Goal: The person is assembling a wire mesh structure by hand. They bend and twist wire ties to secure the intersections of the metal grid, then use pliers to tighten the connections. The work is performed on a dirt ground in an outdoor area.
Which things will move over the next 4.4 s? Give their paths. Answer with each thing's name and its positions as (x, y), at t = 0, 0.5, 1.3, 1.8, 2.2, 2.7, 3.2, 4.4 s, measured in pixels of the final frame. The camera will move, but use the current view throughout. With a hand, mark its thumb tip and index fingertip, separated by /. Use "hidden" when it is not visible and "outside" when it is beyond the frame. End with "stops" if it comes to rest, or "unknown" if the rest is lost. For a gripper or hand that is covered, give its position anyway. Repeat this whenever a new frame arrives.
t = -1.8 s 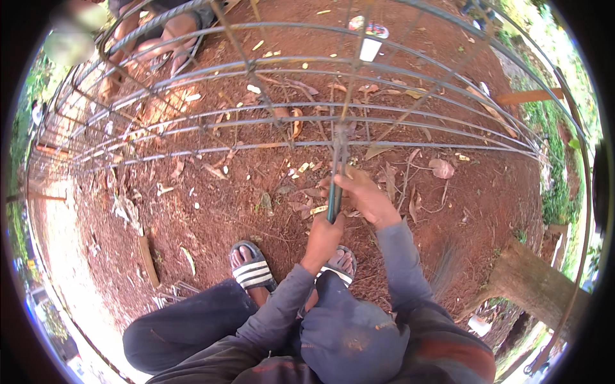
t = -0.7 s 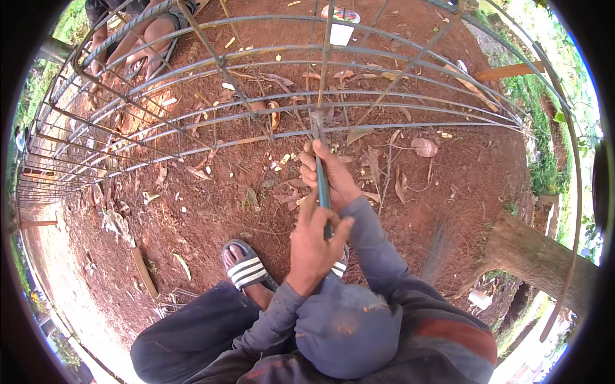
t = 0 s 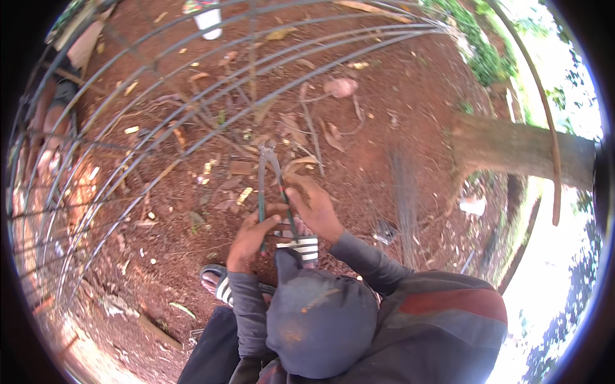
green-handled pliers: (274, 190) (266, 177) (232, 203) (218, 214) (240, 211) (220, 211) (201, 252) (168, 263)
small bunch of tie wires: hidden (373, 221) (459, 159) hidden hidden hidden (328, 154) hidden
left hand: (279, 218)/(285, 211) (233, 204)/(243, 202) (205, 232)/(216, 232) (193, 240)/(205, 240) (219, 242)/(228, 243) (199, 242)/(204, 242) (189, 284)/(195, 284) (172, 282)/(176, 281)
right hand: (294, 189)/(293, 179) (371, 222)/(379, 216) (455, 151)/(453, 144) (527, 49)/(511, 47) (442, 88)/(435, 93) (461, 141)/(456, 129) (322, 163)/(324, 160) unknown

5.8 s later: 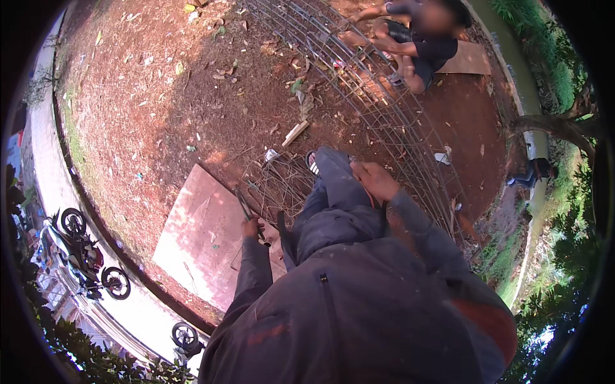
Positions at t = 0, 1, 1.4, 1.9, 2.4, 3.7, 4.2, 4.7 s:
green-handled pliers: (246, 209) (139, 110) (152, 41) (175, 25) (228, 28) (223, 20) stops
small bunch of tie wires: (356, 167) (212, 63) (173, 41) (203, 23) (244, 74) (243, 98) hidden hidden
thin tie wire: hidden hidden hidden hidden hidden hidden (235, 78) (260, 41)
left hand: (256, 218)/(258, 216) (137, 114)/(142, 112) (144, 49)/(148, 49) (166, 27)/(169, 28) (217, 25)/(222, 24) (221, 7)/(225, 9) (215, 3)/(217, 4) (209, 12)/(211, 14)
right hand: (353, 164)/(361, 180) (205, 65)/(211, 70) (170, 39)/(173, 47) (200, 24)/(203, 25) (239, 76)/(243, 74) (244, 97)/(247, 100) (231, 77)/(243, 81) (265, 44)/(265, 40)

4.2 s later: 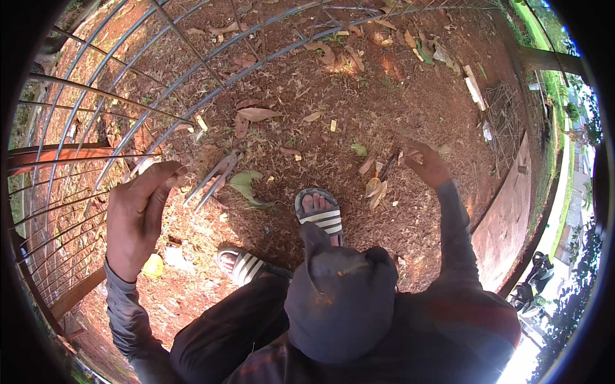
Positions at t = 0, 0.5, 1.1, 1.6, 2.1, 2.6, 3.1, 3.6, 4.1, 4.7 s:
thin tie wire: (401, 156) (362, 62) (444, 64) (220, 121) (187, 211) (143, 142) (145, 171) (143, 176) (124, 245) (128, 304)
left hand: (169, 179)/(177, 169) (192, 215)/(201, 208) (184, 267)/(185, 254) (160, 213)/(156, 184) (169, 181)/(148, 159) (140, 177)/(134, 159) (131, 180)/(132, 169) (121, 179)/(121, 166) (61, 247)/(56, 236) (76, 344)/(66, 335)
right hand: (403, 163)/(409, 141) (393, 46)/(380, 42) (453, 63)/(449, 53) (229, 108)/(218, 119) (165, 130)/(161, 134) (152, 121)/(154, 130) (150, 162)/(151, 171) (153, 172)/(153, 182) (209, 220)/(221, 236) (219, 253)/(234, 244)

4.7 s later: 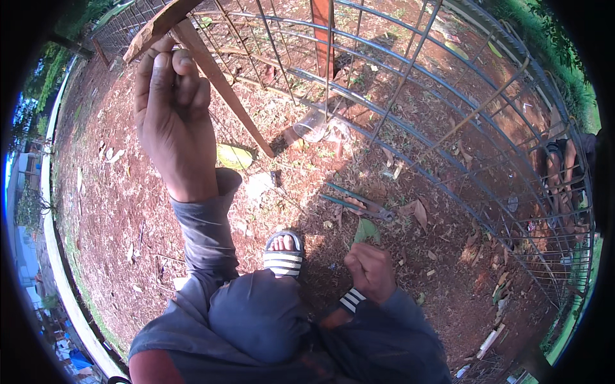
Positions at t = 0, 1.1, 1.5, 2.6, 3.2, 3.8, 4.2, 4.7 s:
thin tie wire: (274, 178) (372, 240) (374, 241) (409, 239) (343, 179) (290, 100) (284, 33) (277, 21)
left hand: (157, 63)/(166, 40) (353, 231)/(379, 232) (351, 251)/(371, 252) (396, 246)/(372, 264) (333, 185)/(337, 181) (283, 108)/(292, 106) (275, 50)/(281, 49) (260, 30)/(263, 21)
right hand: (347, 255)/(353, 261) (379, 208)/(359, 212) (374, 216)/(358, 212) (414, 248)/(438, 246) (346, 184)/(369, 177) (279, 30)/(274, 16) (291, 14)/(292, 20) (287, 24)/(293, 18)

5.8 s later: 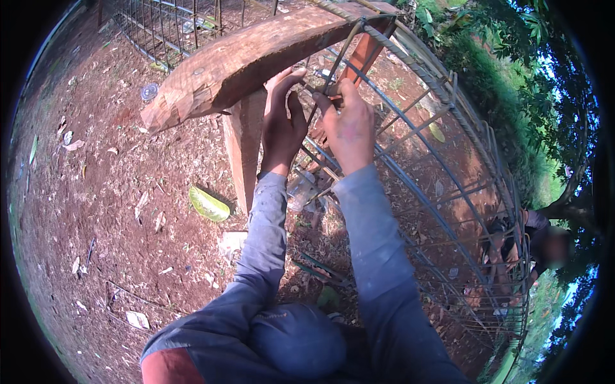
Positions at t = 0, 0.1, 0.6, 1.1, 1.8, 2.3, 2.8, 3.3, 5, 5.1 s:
thin tie wire: (315, 90) (311, 93) (312, 101) (319, 100) (318, 94) (312, 108) (303, 89) hidden hidden hidden
left hand: (295, 91)/(295, 75) (292, 110)/(289, 90) (306, 115)/(311, 105) (316, 109)/(309, 91) (306, 103)/(311, 96) (301, 94)/(307, 98) (308, 97)/(294, 83) (263, 70)/(257, 65) (361, 265)/(364, 265) (361, 264)/(363, 264)
right hand: (321, 99)/(332, 97) (321, 97)/(332, 95) (319, 100)/(331, 102) (328, 128)/(327, 116) (323, 109)/(315, 97) (325, 123)/(328, 114) (285, 130)/(279, 129) (407, 327)/(405, 322) (343, 342)/(359, 336) (341, 342)/(355, 336)

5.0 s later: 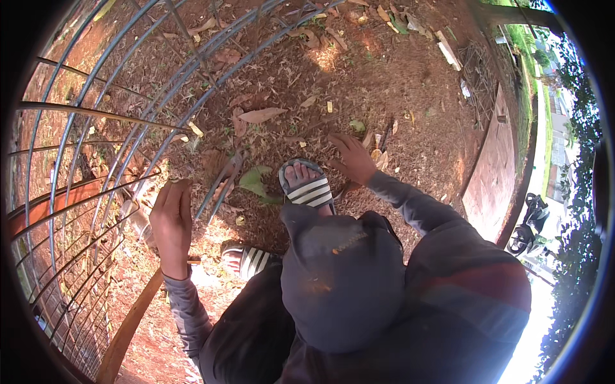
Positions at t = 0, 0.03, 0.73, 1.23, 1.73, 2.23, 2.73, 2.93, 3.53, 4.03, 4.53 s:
thin tie wire: hidden hidden (309, 165) (353, 101) (297, 126) (213, 171) (144, 226) (129, 228) (141, 211) (142, 210) (181, 195)
left hand: (184, 189)/(186, 183) (185, 185)/(186, 180) (209, 235)/(213, 217) (203, 306)/(202, 298) (199, 326)/(196, 320) (179, 297)/(177, 284) (127, 239)/(121, 220) (141, 235)/(133, 223) (157, 222)/(146, 220) (155, 213)/(146, 210) (200, 221)/(200, 210)
right hand: (332, 162)/(330, 140) (332, 162)/(330, 142) (322, 167)/(310, 164) (360, 99)/(354, 100) (349, 96)/(321, 95) (243, 161)/(223, 155) (172, 233)/(161, 218) (137, 239)/(120, 217) (118, 199)/(119, 201) (108, 194)/(113, 204) (144, 79)/(148, 108)

